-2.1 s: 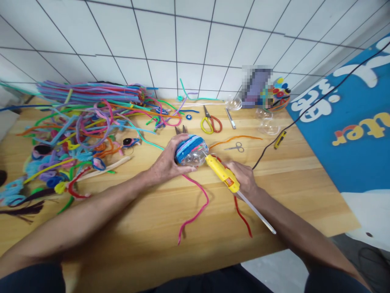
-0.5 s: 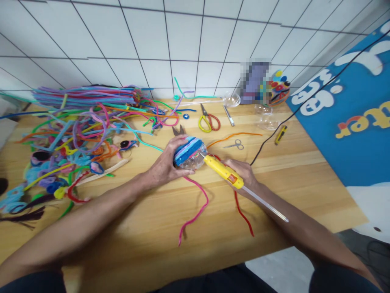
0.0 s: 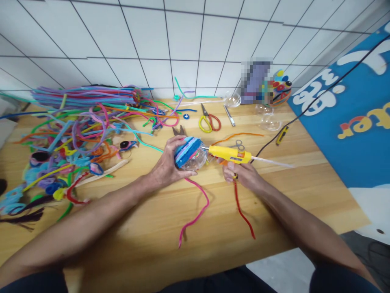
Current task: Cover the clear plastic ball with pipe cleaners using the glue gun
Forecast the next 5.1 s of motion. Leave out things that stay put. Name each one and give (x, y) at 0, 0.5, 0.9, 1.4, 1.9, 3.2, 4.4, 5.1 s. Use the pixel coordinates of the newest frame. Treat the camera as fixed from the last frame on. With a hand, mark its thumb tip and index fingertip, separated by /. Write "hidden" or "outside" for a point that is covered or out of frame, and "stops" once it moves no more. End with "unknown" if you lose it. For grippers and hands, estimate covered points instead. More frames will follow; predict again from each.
yellow glue gun: (230, 154) (229, 153) (228, 153) (229, 152) (230, 153) (221, 178) (219, 177) (218, 179)
right hand: (226, 164)/(218, 166) (228, 161)/(223, 168) (228, 162)/(221, 168) (228, 161)/(222, 165) (227, 162)/(224, 166) (220, 179)/(214, 173) (219, 177)/(213, 171) (216, 179)/(213, 172)

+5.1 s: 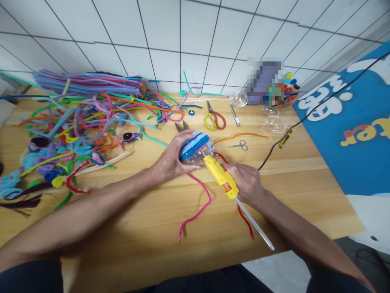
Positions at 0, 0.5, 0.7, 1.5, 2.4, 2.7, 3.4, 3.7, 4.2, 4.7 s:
yellow glue gun: (222, 177) (225, 177) (224, 176) (234, 158) (280, 126) (268, 119) (268, 123) stops
slim silver craft knife: (235, 116) (235, 116) (235, 116) (235, 116) (235, 116) (235, 116) (236, 115) (238, 117) (239, 146) (231, 168)
right hand: (219, 177)/(215, 170) (224, 176)/(217, 170) (223, 175)/(217, 169) (232, 158)/(229, 151) (270, 133)/(269, 137) (262, 126)/(263, 128) (237, 120)/(236, 118) (240, 126)/(237, 124) (241, 150)/(238, 155) (233, 160)/(226, 165)

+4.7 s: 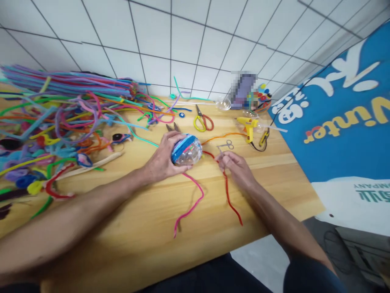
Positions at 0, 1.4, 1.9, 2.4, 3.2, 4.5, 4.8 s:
slim silver craft knife: (222, 155) (198, 167) (200, 165) (205, 166) (201, 165) (214, 155) (203, 167)
left hand: (190, 166)/(187, 137) (194, 172)/(194, 146) (194, 170)/(195, 145) (197, 166)/(197, 144) (195, 168)/(194, 146) (194, 168)/(192, 145) (193, 166)/(192, 143)
right hand: (222, 156)/(216, 161) (198, 172)/(198, 181) (199, 172)/(199, 180) (200, 172)/(201, 179) (197, 170)/(200, 180) (207, 163)/(208, 173) (201, 173)/(203, 183)

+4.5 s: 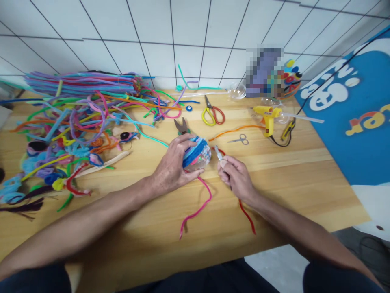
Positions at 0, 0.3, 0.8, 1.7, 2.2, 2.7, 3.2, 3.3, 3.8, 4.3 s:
slim silver craft knife: (221, 158) (208, 171) (208, 167) (211, 177) (212, 177) (212, 179) (205, 184) (205, 182) stops
tiny pink pipe cleaner scrap: hidden hidden hidden hidden hidden (181, 135) (231, 91) (241, 78) (237, 93) (230, 92)
left hand: (201, 167)/(198, 143) (201, 166)/(197, 141) (202, 169)/(200, 146) (204, 187)/(210, 152) (203, 173)/(204, 174) (189, 140)/(183, 144) (234, 91)/(221, 101) (241, 82)/(221, 98) (234, 98)/(235, 94) (229, 94)/(222, 94)
right hand: (216, 163)/(217, 173) (208, 174)/(212, 184) (207, 169)/(209, 180) (210, 180)/(221, 188) (212, 179)/(218, 187) (215, 181)/(219, 189) (210, 185)/(209, 191) (210, 184)/(211, 190) (210, 181)/(211, 185) (210, 181)/(211, 185)

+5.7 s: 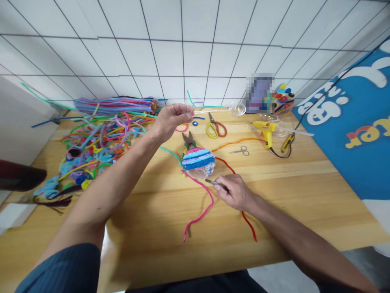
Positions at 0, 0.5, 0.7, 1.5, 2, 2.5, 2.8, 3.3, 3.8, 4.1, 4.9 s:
slim silver craft knife: (215, 183) (215, 184) (216, 184) (215, 185) (216, 185) (215, 187) (213, 188) (226, 171) (225, 170) stops
tiny pink pipe cleaner scrap: (192, 114) (184, 112) (186, 118) (186, 115) (185, 120) (185, 118) (183, 118) hidden hidden hidden hidden
left hand: (198, 116)/(192, 113) (190, 108)/(183, 121) (192, 117)/(185, 119) (192, 116)/(185, 118) (191, 118)/(184, 115) (191, 115)/(181, 124) (189, 115)/(180, 118) (184, 99)/(184, 113) (224, 114)/(214, 112) (241, 111)/(228, 119) (220, 126)/(217, 128)
right hand: (216, 185)/(219, 191) (216, 184)/(219, 192) (216, 185)/(219, 193) (216, 185)/(219, 193) (216, 186)/(219, 193) (215, 188)/(218, 195) (214, 189)/(218, 197) (224, 173)/(225, 180) stops

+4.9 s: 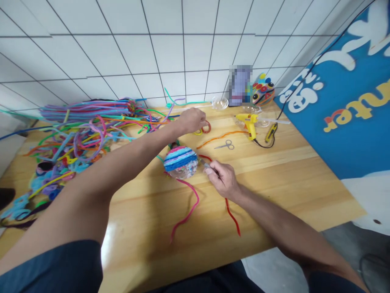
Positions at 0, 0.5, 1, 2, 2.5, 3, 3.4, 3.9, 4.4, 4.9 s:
slim silver craft knife: (206, 165) (209, 165) (210, 162) (209, 160) (193, 175) (194, 175) (193, 174) (200, 172) (228, 169) (228, 169)
left hand: (204, 122)/(201, 125) (210, 116)/(212, 115) (185, 112)/(183, 117) (176, 184)/(173, 148) (193, 179)/(185, 149) (192, 184)/(186, 151) (191, 180)/(186, 151) (190, 185)/(185, 149) (189, 177)/(177, 148) (188, 176)/(179, 146)
right hand: (205, 169)/(210, 176) (209, 168)/(214, 176) (209, 166)/(213, 173) (207, 163)/(207, 170) (192, 180)/(197, 187) (191, 178)/(199, 188) (190, 178)/(197, 188) (201, 173)/(206, 182) (234, 151)/(238, 148) (243, 126)/(248, 127)

